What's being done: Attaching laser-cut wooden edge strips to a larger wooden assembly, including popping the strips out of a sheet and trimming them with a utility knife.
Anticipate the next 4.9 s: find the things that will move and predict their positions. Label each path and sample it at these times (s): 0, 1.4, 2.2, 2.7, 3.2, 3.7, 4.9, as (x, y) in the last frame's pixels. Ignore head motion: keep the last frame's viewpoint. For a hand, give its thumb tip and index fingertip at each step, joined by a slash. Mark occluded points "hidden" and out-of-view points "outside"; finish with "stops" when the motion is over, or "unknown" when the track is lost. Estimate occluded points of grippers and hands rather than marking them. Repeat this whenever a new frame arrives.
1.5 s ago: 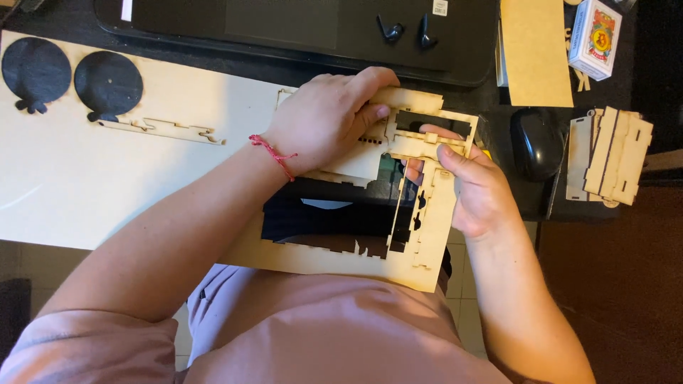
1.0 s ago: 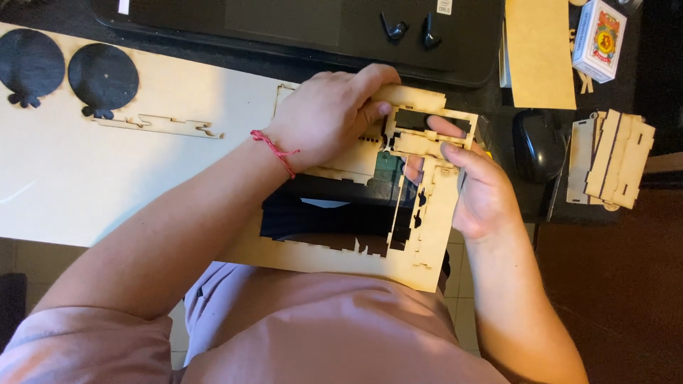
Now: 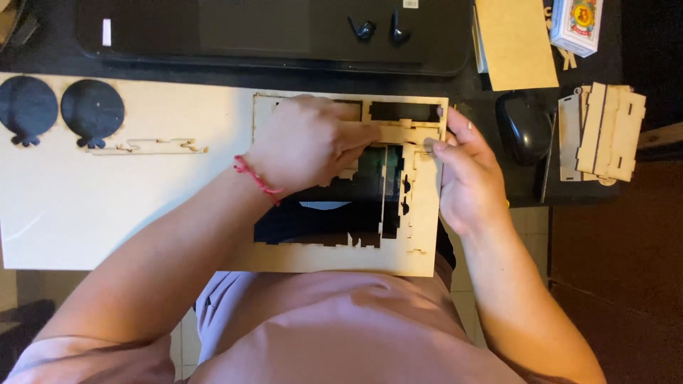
notched wooden edge strip: hidden hidden (396, 243) (418, 206) (457, 235) (437, 240) (424, 227)
notched wooden edge strip: (406, 132) (409, 122) (446, 171) (466, 155) (518, 204) (517, 230) (510, 218)
yellow utility knife: (465, 143) (465, 143) (475, 147) (514, 179) (543, 197) (585, 224) hidden
left hand: (361, 140)/(372, 136) (383, 125)/(378, 105) (454, 182)/(417, 209) (479, 150)/(459, 179) (535, 202)/(515, 228) (535, 247)/(527, 250) (527, 232)/(483, 234)
right hand: (440, 148)/(443, 110) (438, 148)/(456, 104) (472, 166)/(483, 133) (527, 184)/(514, 168) (530, 203)/(535, 186) (600, 230)/(558, 230) (537, 254)/(524, 216)

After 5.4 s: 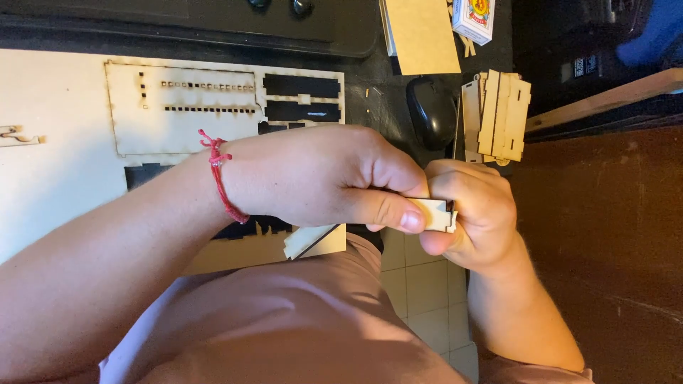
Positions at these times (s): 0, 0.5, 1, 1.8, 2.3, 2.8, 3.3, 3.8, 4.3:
notched wooden edge strip: (320, 229) (318, 225) (322, 217) (343, 232) (343, 237) (340, 234) (341, 222) (350, 229) (352, 236)
notched wooden edge strip: (408, 212) (404, 205) (400, 196) (423, 186) (426, 189) (421, 186) (415, 178) (419, 169) (429, 178)
left hand: (424, 225)/(381, 229) (422, 219)/(389, 227) (420, 210)/(387, 218) (438, 199)/(395, 214) (442, 201)/(401, 215) (441, 198)/(384, 202) (433, 186)/(385, 197) (431, 176)/(398, 204) (439, 189)/(412, 209)
right hand: (435, 245)/(422, 206) (430, 238)/(428, 208) (427, 226)/(434, 206) (451, 208)/(431, 176) (457, 213)/(434, 175) (454, 209)/(435, 169) (445, 198)/(429, 163) (453, 177)/(453, 147) (450, 177)/(455, 148)

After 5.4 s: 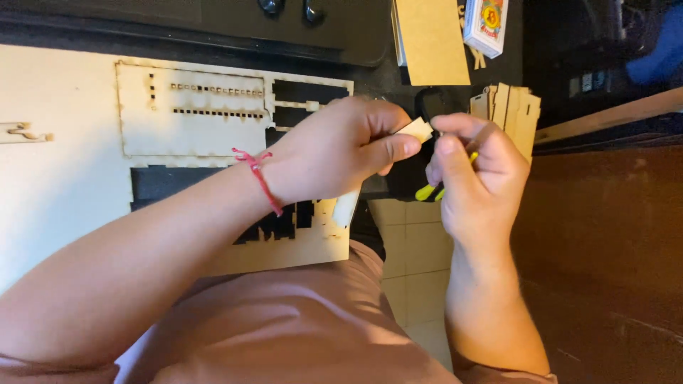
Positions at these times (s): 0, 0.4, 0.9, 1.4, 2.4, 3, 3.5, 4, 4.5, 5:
notched wooden edge strip: (349, 199) (345, 197) (356, 221) (373, 243) (370, 244) (334, 165) (320, 173) (318, 174) (316, 168) (393, 155)
notched wooden edge strip: (403, 138) (396, 137) (464, 152) (477, 191) (478, 213) (563, 140) (495, 143) (459, 141) (459, 138) (459, 134)
yellow utility knife: (448, 176) (446, 177) (508, 202) (524, 260) (541, 289) (589, 220) (604, 185) (512, 114) (464, 131) (460, 171)
left hand: (416, 140)/(377, 164) (417, 155)/(386, 156) (436, 178)/(425, 185) (449, 193)/(427, 207) (418, 186)/(394, 203) (397, 123)/(354, 132) (367, 126)/(353, 143) (358, 127)/(372, 131) (370, 113)/(338, 131) (443, 93)/(398, 131)
right hand: (446, 134)/(439, 124) (427, 138)/(432, 138) (523, 162)/(524, 174) (532, 225)/(542, 239) (547, 256)/(531, 269) (623, 165)/(607, 170) (551, 130)/(541, 145) (493, 121)/(505, 107) (419, 136)/(461, 138) (394, 177)/(419, 209)

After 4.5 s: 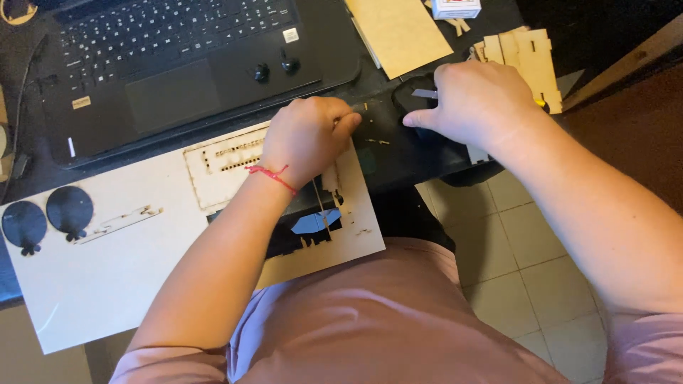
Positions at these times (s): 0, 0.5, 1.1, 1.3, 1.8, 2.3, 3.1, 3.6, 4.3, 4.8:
notched wooden edge strip: (330, 176) (370, 142) (383, 152) (385, 158) (397, 203) (474, 108) stops
yellow utility knife: (448, 96) (447, 134) (444, 190) (459, 207) (466, 248) (490, 122) (441, 192) (412, 233) (410, 236) (414, 239)
left hand: (353, 116)/(332, 140) (366, 78)/(357, 122) (352, 154)/(351, 120) (349, 154)/(328, 138) (368, 197)/(357, 180) (202, 216)/(208, 212) (175, 229)/(175, 216) (222, 185)/(192, 142) (248, 171)/(229, 138) (232, 147)/(218, 167)
right hand: (405, 118)/(452, 104) (378, 160)/(410, 180) (401, 181)/(428, 203) (407, 191)/(423, 183) (429, 228)/(434, 214) (488, 134)/(500, 133) (381, 217)/(382, 211) (384, 222)/(388, 223) (383, 219)/(391, 224) (384, 220)/(394, 225)

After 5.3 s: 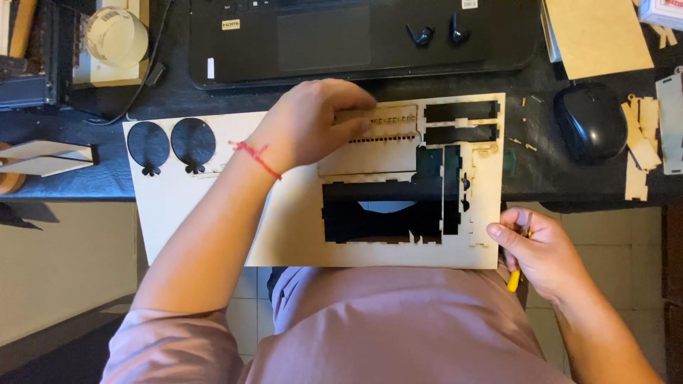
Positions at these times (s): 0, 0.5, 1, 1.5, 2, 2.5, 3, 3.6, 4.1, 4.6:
large laser-cut plywood sheet: (314, 181) (314, 182) (312, 185) (332, 180) (328, 172) (293, 174) stops
yellow utility knife: (520, 261) (521, 263) (516, 264) (519, 282) (526, 269) (578, 292) (585, 230) (607, 194) (627, 194) (544, 180)
perforated wooden panel: (368, 140) (365, 143) (370, 135) (250, 326) (249, 317) (354, 267) (577, 154) (578, 142) (552, 115) (534, 123)
left hand: (365, 122)/(371, 110) (364, 115)/(366, 115) (354, 93)/(370, 99) (260, 279)/(280, 288) (248, 278)/(265, 286) (324, 235)/(347, 228) (536, 144)/(564, 143) (516, 148)/(528, 132) (509, 123)/(519, 116) (500, 156)/(506, 134)
right hand: (492, 229)/(500, 235) (493, 228)/(501, 235) (491, 223)/(499, 231) (502, 223)/(509, 227) (514, 209)/(513, 215) (557, 244)/(552, 239) (582, 172)/(574, 183) (586, 164)/(584, 197) (607, 195)/(616, 175) (536, 186)/(539, 145)

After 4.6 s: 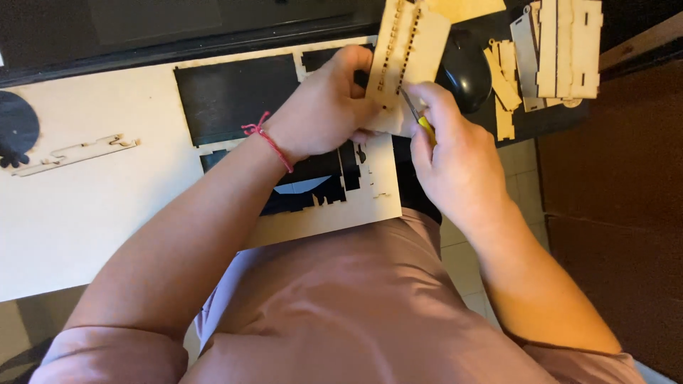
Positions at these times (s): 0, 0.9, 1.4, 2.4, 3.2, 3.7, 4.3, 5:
yellow utility knife: (425, 125) (417, 118) (416, 110) (420, 113) (424, 112) (420, 116) (418, 120) (485, 153)
perforated wooden panel: (406, 66) (425, 62) (421, 61) (420, 58) (422, 60) (421, 57) (419, 57) (411, 67)
left hand: (381, 105)/(384, 82) (385, 102)/(387, 95) (383, 99)/(383, 98) (382, 97)/(380, 100) (382, 99)/(379, 101) (383, 98)/(381, 101) (382, 98)/(378, 102) (372, 103)/(364, 103)
right hand: (419, 132)/(414, 89) (411, 123)/(402, 98) (413, 117)/(407, 94) (417, 121)/(410, 96) (419, 116)/(401, 97) (416, 122)/(401, 103) (414, 123)/(402, 103) (480, 99)/(452, 84)

